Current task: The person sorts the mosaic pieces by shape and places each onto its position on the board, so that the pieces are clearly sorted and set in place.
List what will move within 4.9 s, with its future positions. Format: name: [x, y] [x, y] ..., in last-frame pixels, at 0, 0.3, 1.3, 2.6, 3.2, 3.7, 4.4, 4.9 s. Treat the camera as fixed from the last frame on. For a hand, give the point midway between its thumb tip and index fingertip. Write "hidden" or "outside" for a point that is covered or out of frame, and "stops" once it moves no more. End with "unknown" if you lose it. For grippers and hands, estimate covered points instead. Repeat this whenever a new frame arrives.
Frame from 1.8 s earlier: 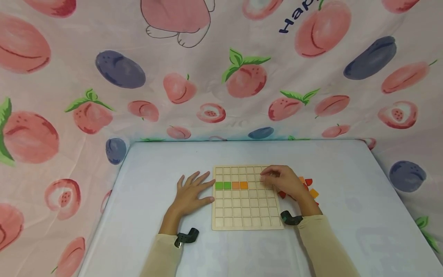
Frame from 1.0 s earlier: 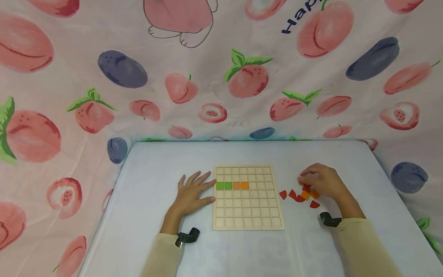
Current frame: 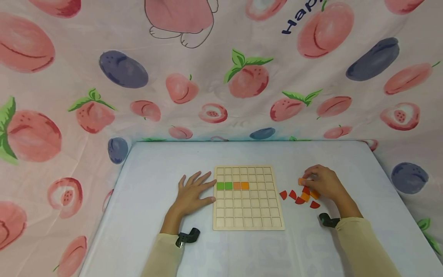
light orange square tile: [302, 182] [297, 181] [269, 181] [253, 185] stops
right hand: [302, 181] [299, 180] [271, 178] [255, 183] [255, 183] [255, 183] [266, 182] [294, 184]

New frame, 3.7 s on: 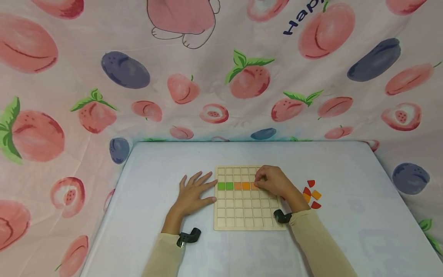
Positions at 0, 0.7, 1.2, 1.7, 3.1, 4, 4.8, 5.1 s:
orange square tile: [316, 195] [316, 195] [316, 195] [316, 195] [310, 191] [277, 183] [262, 185] [263, 186]
right hand: [256, 183] [267, 182] [295, 185] [315, 192] [309, 188] [280, 181] [264, 182] [264, 183]

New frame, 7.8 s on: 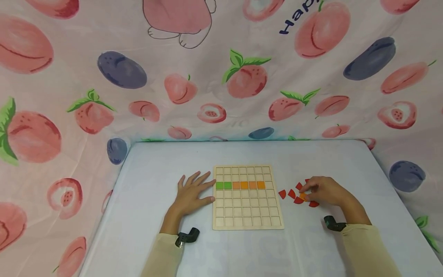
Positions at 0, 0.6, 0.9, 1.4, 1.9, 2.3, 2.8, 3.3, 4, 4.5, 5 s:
orange square tile: [303, 196] [301, 192] [301, 192] [295, 189] [284, 186] [275, 184] [269, 184] stops
right hand: [302, 196] [302, 191] [301, 191] [297, 188] [285, 185] [277, 183] [271, 183] [271, 183] [271, 183] [275, 183] [294, 179]

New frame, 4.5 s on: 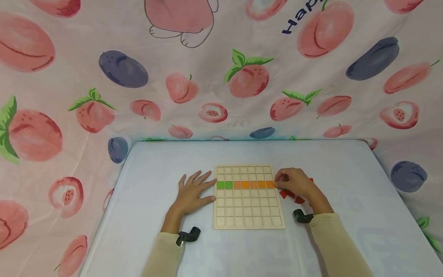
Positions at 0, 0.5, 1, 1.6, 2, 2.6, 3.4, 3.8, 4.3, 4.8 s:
red quarter-circle tile: [311, 180] hidden hidden [310, 181] [309, 181] [290, 176] [257, 174] [240, 183] [227, 188] [222, 191]
right hand: [276, 183] [295, 179] [305, 181] [309, 182] [309, 182] [290, 174] [254, 174] [239, 182] [228, 185] [225, 188]

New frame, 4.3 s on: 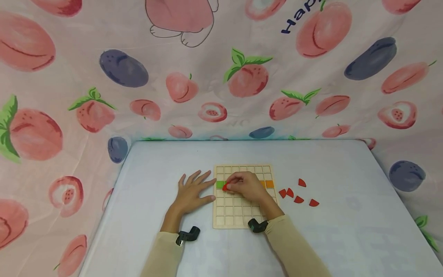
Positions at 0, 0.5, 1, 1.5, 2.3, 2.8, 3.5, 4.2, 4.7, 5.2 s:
right hand: [227, 185] [225, 187] [224, 189] [224, 191] [224, 191] [224, 191] [238, 187] [278, 178] [297, 178] [300, 181]

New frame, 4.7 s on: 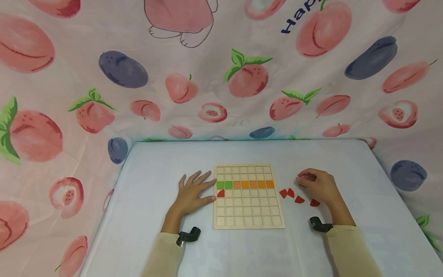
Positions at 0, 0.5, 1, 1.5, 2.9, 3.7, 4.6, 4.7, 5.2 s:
red quarter-circle tile: hidden [302, 181] [301, 182] [301, 183] [271, 177] [245, 183] [230, 190] stops
right hand: [298, 178] [301, 181] [301, 183] [300, 183] [269, 176] [247, 181] [234, 187] stops

